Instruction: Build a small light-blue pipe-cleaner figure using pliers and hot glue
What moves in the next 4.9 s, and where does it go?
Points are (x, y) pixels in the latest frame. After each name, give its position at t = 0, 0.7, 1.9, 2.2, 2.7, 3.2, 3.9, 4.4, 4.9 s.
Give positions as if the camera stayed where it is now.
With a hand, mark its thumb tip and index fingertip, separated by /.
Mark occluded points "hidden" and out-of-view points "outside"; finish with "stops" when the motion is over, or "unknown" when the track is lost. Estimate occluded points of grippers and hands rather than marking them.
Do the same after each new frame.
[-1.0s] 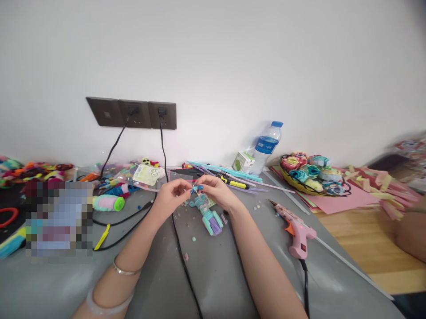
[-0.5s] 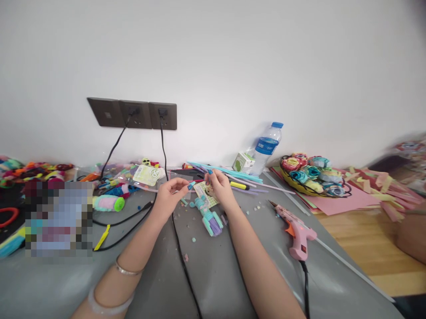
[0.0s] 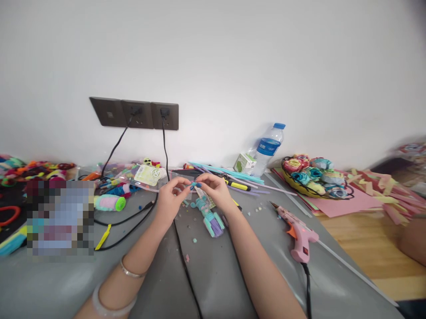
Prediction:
left hand: (190, 187)/(191, 186) (193, 188)/(194, 188) (196, 193)/(196, 195) (187, 186)/(184, 188) (186, 186)/(187, 188) (188, 187)/(190, 190) (192, 188)/(192, 187) (191, 186)/(192, 187) (192, 189)/(194, 192)

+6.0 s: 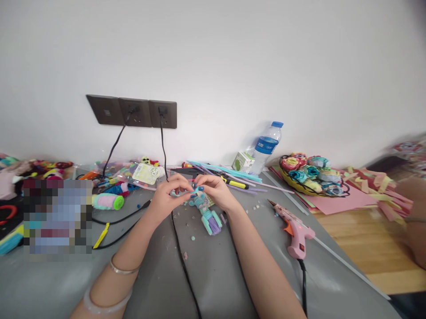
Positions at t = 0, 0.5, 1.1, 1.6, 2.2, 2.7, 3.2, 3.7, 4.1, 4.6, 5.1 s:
short bent light-blue pipe-cleaner piece: (196, 190) (179, 181) (182, 220) stops
short thin light-blue pipe-cleaner piece: hidden (180, 198) (181, 199) (180, 194) (191, 173) (194, 171) (196, 170) (195, 176) (194, 175) (194, 175) (203, 185)
left hand: (194, 192)/(192, 193) (176, 182)/(178, 183) (178, 219)/(181, 221) (174, 197)/(170, 197) (173, 187)/(173, 185) (175, 188)/(176, 187) (176, 185)/(177, 184) (179, 184)/(177, 185) (186, 184)/(178, 188) (183, 185)/(177, 186) (188, 188)/(191, 185)
right hand: (198, 187)/(196, 187) (199, 179)/(198, 188) (186, 201)/(187, 201) (190, 198)/(189, 199) (200, 176)/(199, 176) (202, 174)/(202, 174) (201, 173)/(203, 175) (200, 173)/(197, 174) (200, 174)/(198, 175) (200, 174)/(198, 175) (205, 180)/(202, 182)

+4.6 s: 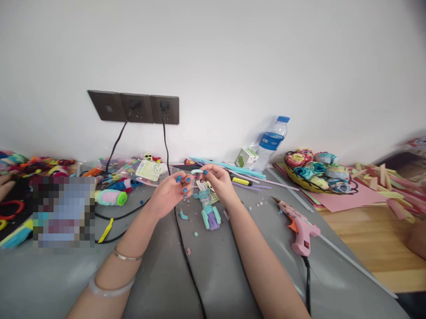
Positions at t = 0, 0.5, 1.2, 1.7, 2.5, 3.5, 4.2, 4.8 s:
short thin light-blue pipe-cleaner piece: (197, 171) (206, 181) (198, 180) (198, 179) (206, 190) (208, 197) (195, 187) (194, 176)
left hand: (186, 181)/(180, 183) (191, 185)/(194, 181) (199, 184)/(194, 181) (193, 184)/(199, 179) (202, 190)/(206, 180) (205, 197)/(208, 170) (193, 187)/(185, 185) (192, 181)/(184, 174)
right hand: (203, 171)/(201, 171) (207, 176)/(205, 178) (196, 179)/(202, 177) (200, 174)/(199, 174) (207, 176)/(205, 179) (207, 167)/(204, 168) (205, 169)/(210, 166) (199, 177)/(199, 171)

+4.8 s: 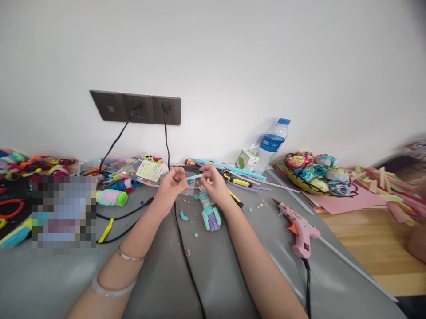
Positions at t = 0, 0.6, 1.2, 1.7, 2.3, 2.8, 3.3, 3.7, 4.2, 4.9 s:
left hand: (193, 181)/(185, 175) (192, 183)/(190, 176) (200, 189)/(197, 191) (189, 173)/(185, 180) (197, 185)/(195, 186) (191, 176)/(186, 178) (189, 175)/(189, 179) (198, 189)/(196, 189) (193, 183)/(189, 185) (192, 177)/(190, 181)
right hand: (200, 178)/(200, 172) (201, 172)/(200, 175) (202, 171)/(201, 170) (195, 180)/(200, 181) (203, 172)/(203, 174) (198, 176)/(200, 178) (205, 170)/(203, 173) (200, 175)/(198, 173) (199, 176)/(202, 177) (202, 172)/(203, 173)

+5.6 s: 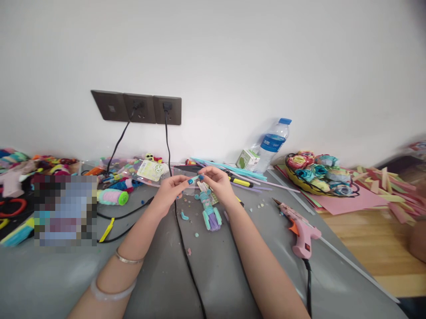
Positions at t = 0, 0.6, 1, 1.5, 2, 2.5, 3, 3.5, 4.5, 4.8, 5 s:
short thin light-blue pipe-cleaner piece: (195, 179) (195, 177) (192, 175) (195, 177) (196, 175) (199, 177) (202, 184) (207, 192) (206, 191) (203, 188) (196, 192)
yellow and black pliers: (234, 182) (234, 182) (234, 182) (228, 181) (236, 174) (262, 206) (235, 244) (234, 242) (235, 231) (238, 196) (230, 188)
left hand: (195, 182)/(193, 182) (194, 180)/(191, 181) (191, 178)/(187, 180) (193, 180)/(188, 183) (193, 179)/(188, 182) (197, 179)/(191, 186) (203, 186)/(197, 191) (209, 196)/(201, 198) (207, 193)/(199, 197) (206, 190)/(200, 192) (199, 195)/(193, 197)
right hand: (200, 176)/(199, 174) (199, 179)/(203, 178) (216, 163)/(214, 168) (225, 192)/(231, 178) (233, 182)/(241, 173) (257, 210)/(239, 205) (232, 258)/(227, 239) (230, 256)/(226, 240) (228, 244)/(224, 229) (230, 204)/(237, 194) (225, 195)/(232, 187)

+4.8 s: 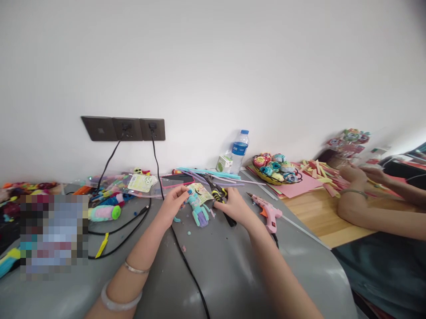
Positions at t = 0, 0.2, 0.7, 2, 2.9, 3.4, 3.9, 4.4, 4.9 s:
short bent light-blue pipe-cleaner piece: (177, 220) (177, 220) (177, 220) (188, 203) (189, 207) (188, 207) (189, 206) (183, 201) (180, 200)
pink hot glue gun: (268, 212) (268, 212) hidden (256, 215) (222, 220) (221, 220) (224, 220) (269, 206) (264, 209)
left hand: (193, 192)/(188, 195) (188, 197)/(183, 200) (177, 209)/(175, 212) (184, 205)/(183, 205) (184, 207)/(185, 212) (185, 207)/(186, 212) (184, 206)/(185, 212) (175, 203)/(177, 206) (172, 202)/(174, 204)
right hand: (215, 203)/(219, 193) (210, 196)/(215, 189) (245, 197)/(244, 193) (247, 228)/(240, 226) (221, 236)/(214, 246) (220, 237)/(214, 243) (221, 238)/(213, 241) (262, 209)/(266, 227) (265, 205)/(269, 217)

